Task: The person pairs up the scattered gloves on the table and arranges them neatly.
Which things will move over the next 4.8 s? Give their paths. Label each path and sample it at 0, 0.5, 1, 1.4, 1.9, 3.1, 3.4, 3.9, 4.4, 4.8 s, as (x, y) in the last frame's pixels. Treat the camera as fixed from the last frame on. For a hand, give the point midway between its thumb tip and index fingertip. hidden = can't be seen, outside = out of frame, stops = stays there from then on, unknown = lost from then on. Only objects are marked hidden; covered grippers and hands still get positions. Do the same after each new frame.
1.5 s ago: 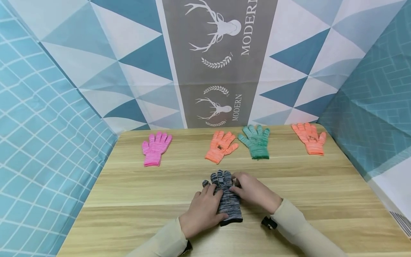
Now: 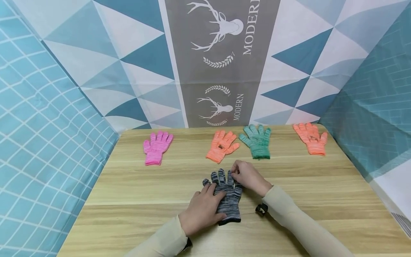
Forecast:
gray and black knit gloves: (227, 197) (213, 193) (209, 189) (206, 187) (191, 176) (187, 150) (188, 146) (188, 141) stops
left hand: (222, 206) (207, 202) (209, 214) (208, 210) (190, 195) (186, 166) (187, 160) (187, 155) (189, 156) (185, 164)
right hand: (229, 175) (219, 175) (217, 175) (216, 173) (227, 165) (251, 168) (261, 167) (278, 160) (299, 148) (316, 142)

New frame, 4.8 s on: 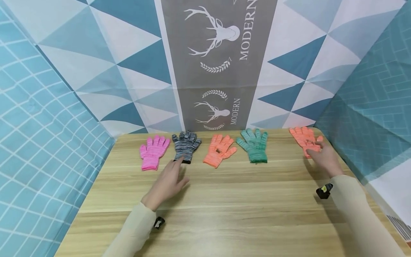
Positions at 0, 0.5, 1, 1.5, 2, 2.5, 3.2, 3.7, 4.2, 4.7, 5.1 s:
orange knit glove: (218, 151) (218, 151) (218, 151) (218, 151) (218, 151) (218, 151) (218, 151) (217, 158) (216, 167) (215, 176) (214, 193)
orange knit glove: (308, 141) (308, 142) (308, 143) (306, 144) (301, 148) (305, 141) (305, 131) (307, 131) (302, 134) (285, 139) (262, 152)
left hand: (182, 169) (177, 181) (173, 187) (170, 189) (169, 186) (177, 174) (203, 149) unknown
right hand: (312, 146) (321, 150) (317, 152) (312, 152) (309, 148) (312, 143) (313, 134) (314, 135) (308, 138) (291, 144) (268, 157)

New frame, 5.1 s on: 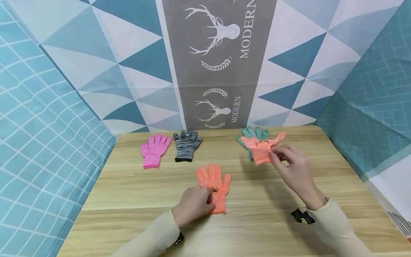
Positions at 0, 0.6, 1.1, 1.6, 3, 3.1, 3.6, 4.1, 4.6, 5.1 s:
orange knit glove: (215, 190) (215, 195) (215, 202) (216, 207) hidden hidden hidden hidden hidden hidden
orange knit glove: (262, 148) (236, 167) (219, 178) (212, 186) (217, 195) (216, 195) (218, 194) (219, 192) (221, 195) (215, 197)
left hand: (207, 208) (204, 213) (204, 218) (203, 217) (205, 222) (207, 223) (210, 222) (211, 221) (212, 222) (213, 227)
right hand: (268, 154) (241, 173) (223, 181) (217, 193) (224, 219) (224, 220) (222, 222) (223, 220) (225, 225) (224, 225)

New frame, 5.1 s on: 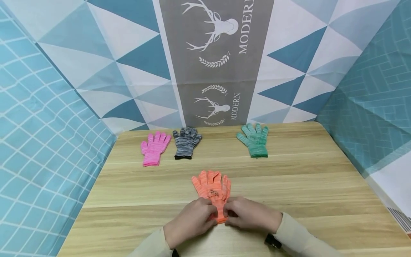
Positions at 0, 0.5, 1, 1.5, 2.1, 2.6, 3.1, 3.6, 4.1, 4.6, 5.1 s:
right hand: (223, 222) (226, 181) (231, 184) (228, 187) (230, 185) (232, 184) (228, 172) (218, 167) (220, 175) (220, 177) (223, 174)

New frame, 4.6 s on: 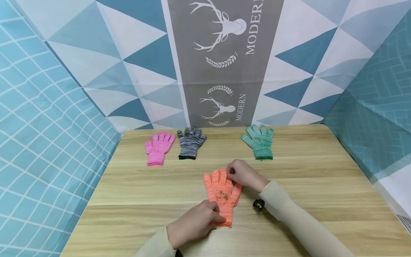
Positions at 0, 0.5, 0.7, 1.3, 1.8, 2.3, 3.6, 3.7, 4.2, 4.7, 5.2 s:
left hand: (217, 229) (216, 229) (217, 229) (216, 229) (216, 229) (215, 229) (217, 229) (217, 228) (216, 229) (212, 207) (203, 178)
right hand: (224, 178) (227, 175) (229, 173) (220, 168) (218, 173) (217, 175) (219, 169) (219, 168) (213, 169) (209, 179) (209, 179)

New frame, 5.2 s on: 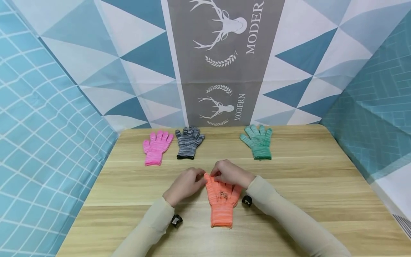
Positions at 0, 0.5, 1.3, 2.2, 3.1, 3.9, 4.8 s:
orange knit glove: (222, 197) (223, 197) (223, 197) (224, 196) (224, 194) (221, 176) (221, 150)
left hand: (202, 179) (205, 179) (202, 178) (201, 180) (218, 225) (214, 201) (214, 170)
right hand: (208, 180) (209, 180) (208, 186) (216, 174) (228, 215) (226, 198) (225, 170)

